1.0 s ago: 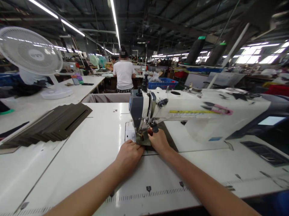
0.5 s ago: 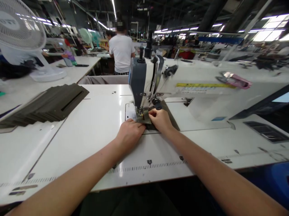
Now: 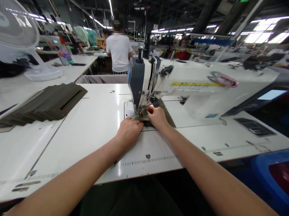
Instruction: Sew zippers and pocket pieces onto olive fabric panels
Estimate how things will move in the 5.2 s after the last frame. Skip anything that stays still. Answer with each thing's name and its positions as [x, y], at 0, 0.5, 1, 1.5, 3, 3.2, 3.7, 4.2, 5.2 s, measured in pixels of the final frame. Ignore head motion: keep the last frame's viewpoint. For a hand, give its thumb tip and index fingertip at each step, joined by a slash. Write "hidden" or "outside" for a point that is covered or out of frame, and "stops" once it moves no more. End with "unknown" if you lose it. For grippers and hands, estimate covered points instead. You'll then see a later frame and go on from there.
olive fabric panel with brass zipper and pocket piece: [157, 116] [157, 115] [157, 116] [156, 115] [156, 112] [157, 111] [157, 111] [155, 110] [154, 109]
left hand: [140, 126]/[141, 128] [140, 126]/[141, 129] [140, 127]/[140, 130] [139, 129]/[141, 131] [139, 122]/[142, 122] [137, 121]/[141, 120] [137, 122]/[140, 123] [139, 119]/[140, 121] [136, 117]/[138, 118]
right hand: [147, 112]/[146, 112] [146, 110]/[145, 111] [146, 110]/[146, 111] [147, 112]/[144, 111] [149, 122]/[141, 119] [149, 122]/[142, 118] [145, 125]/[141, 118] [144, 122]/[140, 116] [144, 117]/[139, 115]

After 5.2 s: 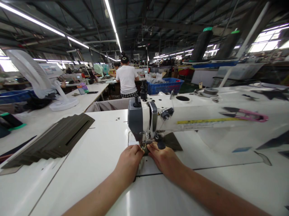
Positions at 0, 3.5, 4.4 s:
olive fabric panel with brass zipper and pocket piece: [163, 143] [175, 170] [171, 168]
left hand: [142, 154]/[145, 155] [146, 163]/[149, 162] [141, 156]/[144, 156]

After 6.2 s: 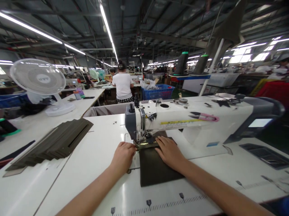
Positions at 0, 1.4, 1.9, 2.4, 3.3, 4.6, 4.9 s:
olive fabric panel with brass zipper and pocket piece: [158, 158] [148, 171] [160, 158] [160, 173] [159, 175] [157, 172] [161, 174]
left hand: [134, 152]/[136, 153] [138, 153]/[140, 154] [136, 149]/[139, 149] [137, 182]/[141, 186] [141, 179]/[144, 180] [138, 176]/[141, 169] [138, 172]/[142, 167]
right hand: [158, 150]/[154, 143] [178, 156]/[165, 155] [136, 176]/[138, 165] [151, 147]/[151, 141] [143, 158]/[141, 157] [148, 174]/[144, 175] [163, 145]/[165, 146]

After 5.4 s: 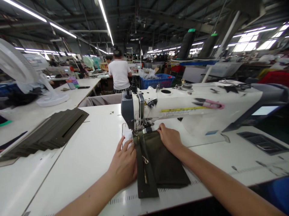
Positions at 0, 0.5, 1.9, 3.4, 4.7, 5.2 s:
olive fabric panel with brass zipper and pocket piece: [159, 161] [155, 159] [157, 153] [151, 139] [154, 140] [152, 134]
left hand: [139, 160]/[142, 150] [132, 162]/[141, 146] [134, 156]/[140, 149] [131, 148]/[138, 143] [134, 151]/[141, 149] [133, 144]/[138, 142]
right hand: [160, 129]/[160, 128] [142, 151]/[137, 142] [147, 177]/[141, 168] [142, 141]/[143, 138] [142, 160]/[138, 150] [142, 148]/[137, 141]

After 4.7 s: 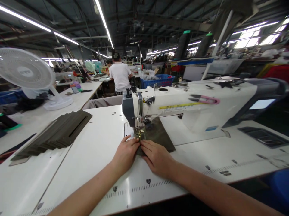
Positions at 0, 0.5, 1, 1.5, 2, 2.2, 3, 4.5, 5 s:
olive fabric panel with brass zipper and pocket piece: [154, 137] [153, 131] [152, 130] [152, 128] [152, 128] [151, 128] [151, 127] [161, 145] [158, 147]
left hand: [136, 148]/[142, 145] [135, 141]/[139, 140] [137, 143]/[140, 144] [136, 139]/[139, 139] [135, 138]/[138, 138] [136, 138]/[138, 139] [135, 137]/[137, 139] [136, 141]/[135, 150] [164, 164]/[170, 152]
right hand: [144, 155]/[140, 146] [143, 145]/[138, 138] [144, 144]/[141, 140] [144, 137]/[140, 137] [143, 137]/[139, 137] stops

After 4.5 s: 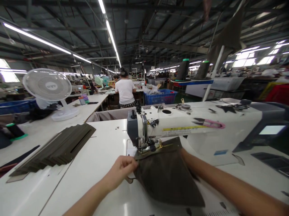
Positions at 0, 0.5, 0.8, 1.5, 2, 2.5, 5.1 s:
olive fabric panel with brass zipper and pocket piece: [166, 171] [163, 172] [166, 169] [164, 168] [164, 166] [164, 165] hidden
left hand: [140, 164]/[138, 175] [170, 196]/[177, 180] [177, 190]/[179, 177] [141, 160]/[141, 161] [142, 158]/[141, 162] [141, 158]/[140, 160] [83, 165]/[81, 159]

